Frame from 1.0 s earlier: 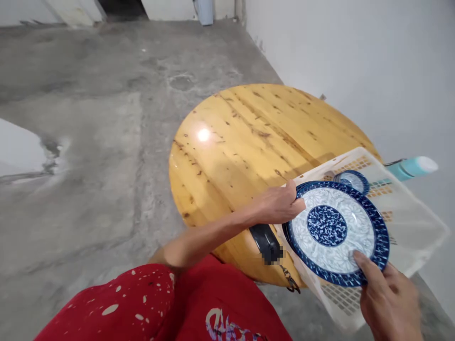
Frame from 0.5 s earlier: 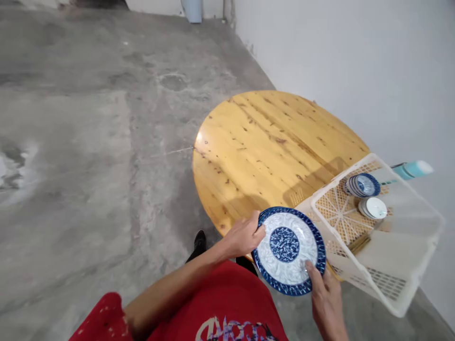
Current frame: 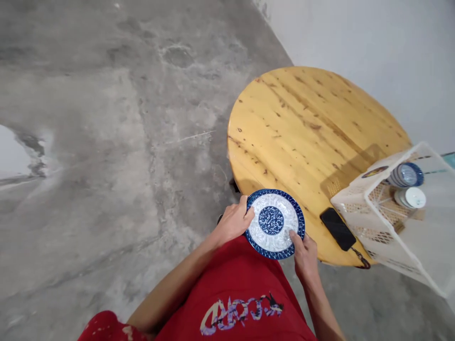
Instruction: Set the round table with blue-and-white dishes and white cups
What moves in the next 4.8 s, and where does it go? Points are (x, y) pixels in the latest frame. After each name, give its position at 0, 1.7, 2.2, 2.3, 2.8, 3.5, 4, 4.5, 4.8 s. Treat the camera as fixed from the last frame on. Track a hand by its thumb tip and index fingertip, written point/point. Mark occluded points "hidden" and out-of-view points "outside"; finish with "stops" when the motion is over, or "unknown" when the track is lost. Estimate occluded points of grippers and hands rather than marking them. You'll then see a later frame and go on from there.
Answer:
blue-and-white plate: (274, 224) hidden (314, 126) (316, 126) (316, 122) (306, 129) (283, 159) stops

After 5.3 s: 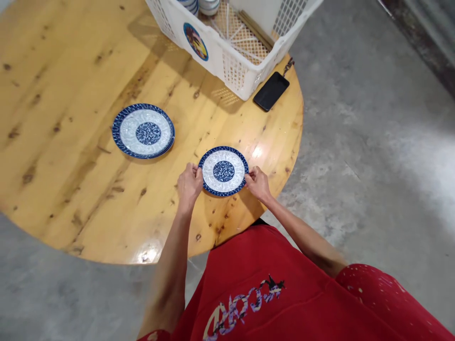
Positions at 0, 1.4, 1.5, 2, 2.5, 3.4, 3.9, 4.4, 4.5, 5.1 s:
left hand: (199, 170)/(199, 171) (204, 182)/(207, 189) stops
right hand: (246, 175)/(248, 175) (242, 176)/(247, 179) (242, 177)/(246, 180) (241, 179)/(245, 181) (255, 176)/(254, 182) (176, 277)/(177, 278) (157, 278)/(156, 281) (172, 233)/(169, 235) (175, 226)/(171, 228) (219, 199)/(212, 201)

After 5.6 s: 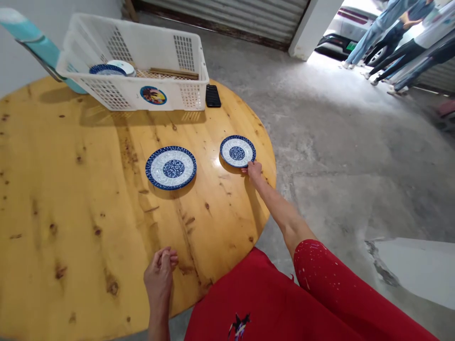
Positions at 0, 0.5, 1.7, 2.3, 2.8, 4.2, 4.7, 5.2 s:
blue-and-white plate: (171, 168) (171, 168) (190, 202) (198, 229) stops
left hand: (170, 251)/(172, 249) (170, 233)/(173, 233) (165, 215)/(162, 218) (174, 242)/(173, 246) (174, 242)/(173, 246) (166, 232)/(167, 237) (154, 180)/(151, 182) (154, 177)/(153, 178)
right hand: (249, 163)/(248, 163) (244, 168)/(243, 173) (218, 196)/(218, 197) (222, 224)/(222, 224) (222, 224)/(223, 224) (224, 215)/(225, 217) (196, 170)/(200, 173) (196, 168)/(200, 172)

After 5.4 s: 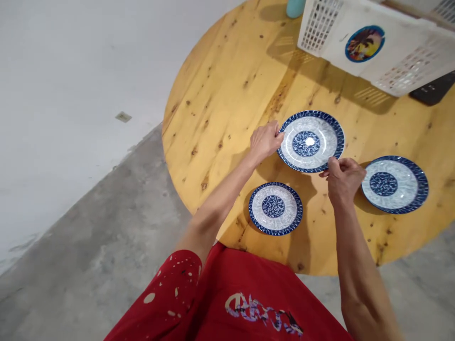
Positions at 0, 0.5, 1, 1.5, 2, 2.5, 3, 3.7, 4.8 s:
blue-and-white plate: (310, 142) (237, 196) (151, 206) (165, 172) (193, 146) (200, 148) stops
left hand: (283, 132)/(278, 136) (212, 186)/(213, 184) (124, 198)/(129, 200) (144, 158)/(138, 162) (181, 128)/(173, 128) (195, 129)/(191, 130) unknown
right hand: (329, 160)/(329, 169) (256, 215)/(258, 229) (166, 224)/(169, 233) (174, 192)/(175, 201) (194, 167)/(189, 172) (195, 168)/(190, 171) (190, 167)/(187, 167) (191, 165)/(189, 164) (188, 162)/(184, 162)

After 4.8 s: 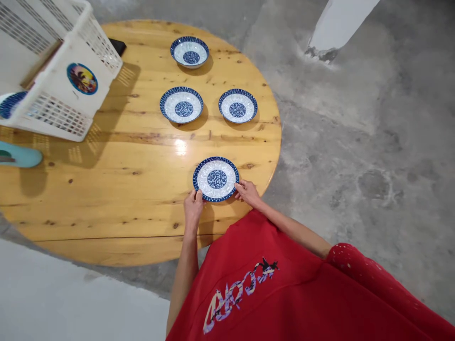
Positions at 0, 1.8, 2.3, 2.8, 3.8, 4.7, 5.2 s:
left hand: (201, 191)/(202, 198) (199, 187)/(201, 193) (200, 188)/(203, 195) (200, 194)/(205, 199) (197, 195)/(202, 198) (180, 195)/(187, 201) (170, 207)/(179, 209)
right hand: (235, 185)/(237, 190) (237, 177)/(239, 181) (234, 178)/(235, 182) (240, 184)/(241, 188) (227, 188)/(233, 189) (220, 141)/(223, 144) (198, 117)/(196, 116)

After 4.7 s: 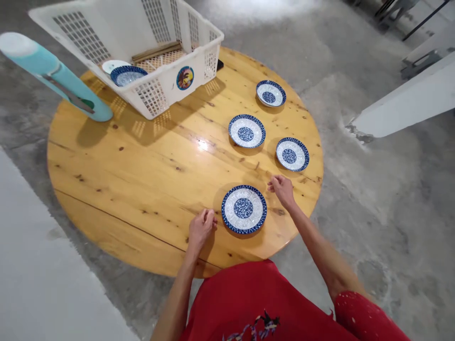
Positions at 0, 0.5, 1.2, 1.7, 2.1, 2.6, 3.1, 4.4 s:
blue-and-white plate: (247, 132) (247, 131) (189, 180) (141, 178) (139, 173) (142, 172) (142, 172) (139, 173)
left hand: (213, 211)/(215, 220) (200, 219)/(204, 223) (162, 192)/(169, 199) (110, 184)/(112, 191) (108, 177)/(106, 185) (116, 182)/(118, 189) (115, 178)/(112, 186) (111, 180)/(110, 187)
right hand: (271, 178)/(270, 181) (255, 146)/(255, 144) (207, 189)/(209, 190) (156, 191)/(158, 193) (149, 190)/(152, 193) (153, 190)/(153, 195) (152, 192)/(150, 196) (147, 192)/(146, 197)

